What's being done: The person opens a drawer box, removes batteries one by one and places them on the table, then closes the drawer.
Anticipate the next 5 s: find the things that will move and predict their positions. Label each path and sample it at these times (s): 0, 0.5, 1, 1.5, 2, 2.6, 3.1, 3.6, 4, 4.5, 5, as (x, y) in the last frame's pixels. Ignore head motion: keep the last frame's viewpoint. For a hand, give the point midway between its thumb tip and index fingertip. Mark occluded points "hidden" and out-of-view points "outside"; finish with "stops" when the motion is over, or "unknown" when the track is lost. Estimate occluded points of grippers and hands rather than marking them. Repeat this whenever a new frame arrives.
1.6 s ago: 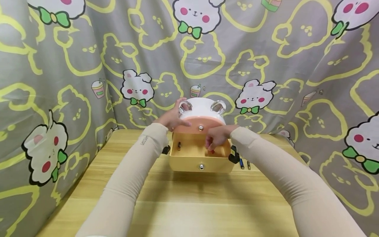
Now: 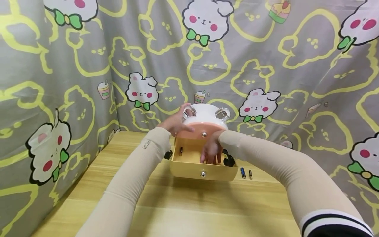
red battery: hidden (206, 146) (210, 159) (210, 155) (209, 151) (213, 150) (214, 149) (217, 149) (219, 148) (223, 147) (227, 147)
right hand: (207, 169) (210, 169) (211, 163) (216, 158) (211, 155) (213, 154) (214, 153) (218, 152) (220, 152) (224, 151) (227, 150)

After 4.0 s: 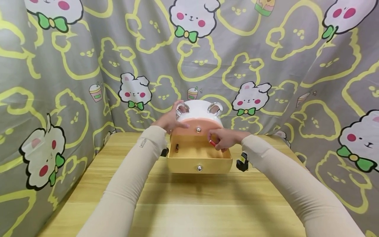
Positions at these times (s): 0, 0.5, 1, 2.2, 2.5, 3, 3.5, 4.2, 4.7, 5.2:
red battery: (213, 143) (217, 141) (220, 141) (228, 139) (230, 139) (233, 142) (235, 144) (239, 149) (242, 152) (246, 155)
right hand: (214, 146) (217, 145) (220, 144) (228, 141) (230, 141) (233, 145) (235, 147) (239, 153) (242, 155) (246, 158)

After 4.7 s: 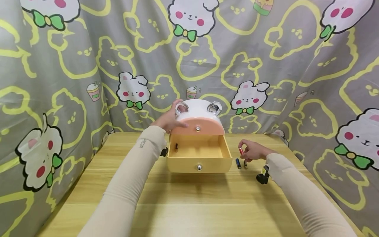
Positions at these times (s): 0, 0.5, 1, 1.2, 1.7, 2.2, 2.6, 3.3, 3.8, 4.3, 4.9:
red battery: (242, 151) (245, 154) (248, 156) (248, 159) (250, 162) (250, 165) (250, 166) stops
right hand: (241, 154) (245, 157) (247, 160) (248, 161) (249, 165) (249, 168) (249, 169) (249, 170) (250, 169) (251, 158) (239, 140)

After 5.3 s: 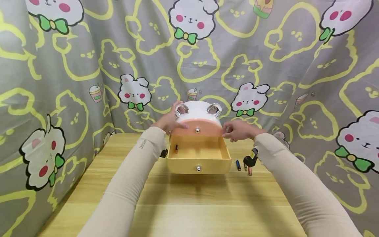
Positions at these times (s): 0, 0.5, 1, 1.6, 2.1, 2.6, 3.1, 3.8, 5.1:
right hand: (225, 136) (209, 142) (195, 148) (178, 152) (176, 155) (183, 154) (183, 152) (193, 156) (191, 160)

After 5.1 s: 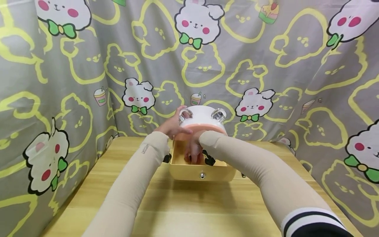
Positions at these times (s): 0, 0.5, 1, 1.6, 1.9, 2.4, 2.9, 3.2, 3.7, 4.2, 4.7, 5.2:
black battery: hidden hidden hidden (193, 155) (195, 155) (201, 151) (207, 150) (212, 147) (221, 144) (230, 143) (237, 143) (246, 146)
right hand: (194, 166) (194, 166) (197, 163) (195, 158) (196, 157) (202, 154) (208, 152) (213, 150) (222, 146) (230, 146) (237, 146) (246, 149)

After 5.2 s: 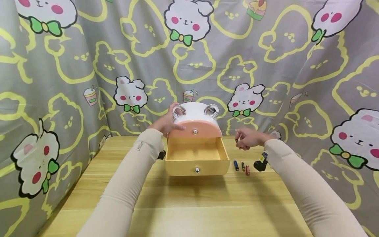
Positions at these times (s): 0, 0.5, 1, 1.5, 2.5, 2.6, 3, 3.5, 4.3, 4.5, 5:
black battery: (237, 140) (242, 145) (248, 154) (252, 162) (253, 169) stops
right hand: (238, 144) (242, 148) (248, 155) (252, 164) (253, 172) (253, 172) (253, 171) (252, 163) (221, 176) (210, 176) (198, 170)

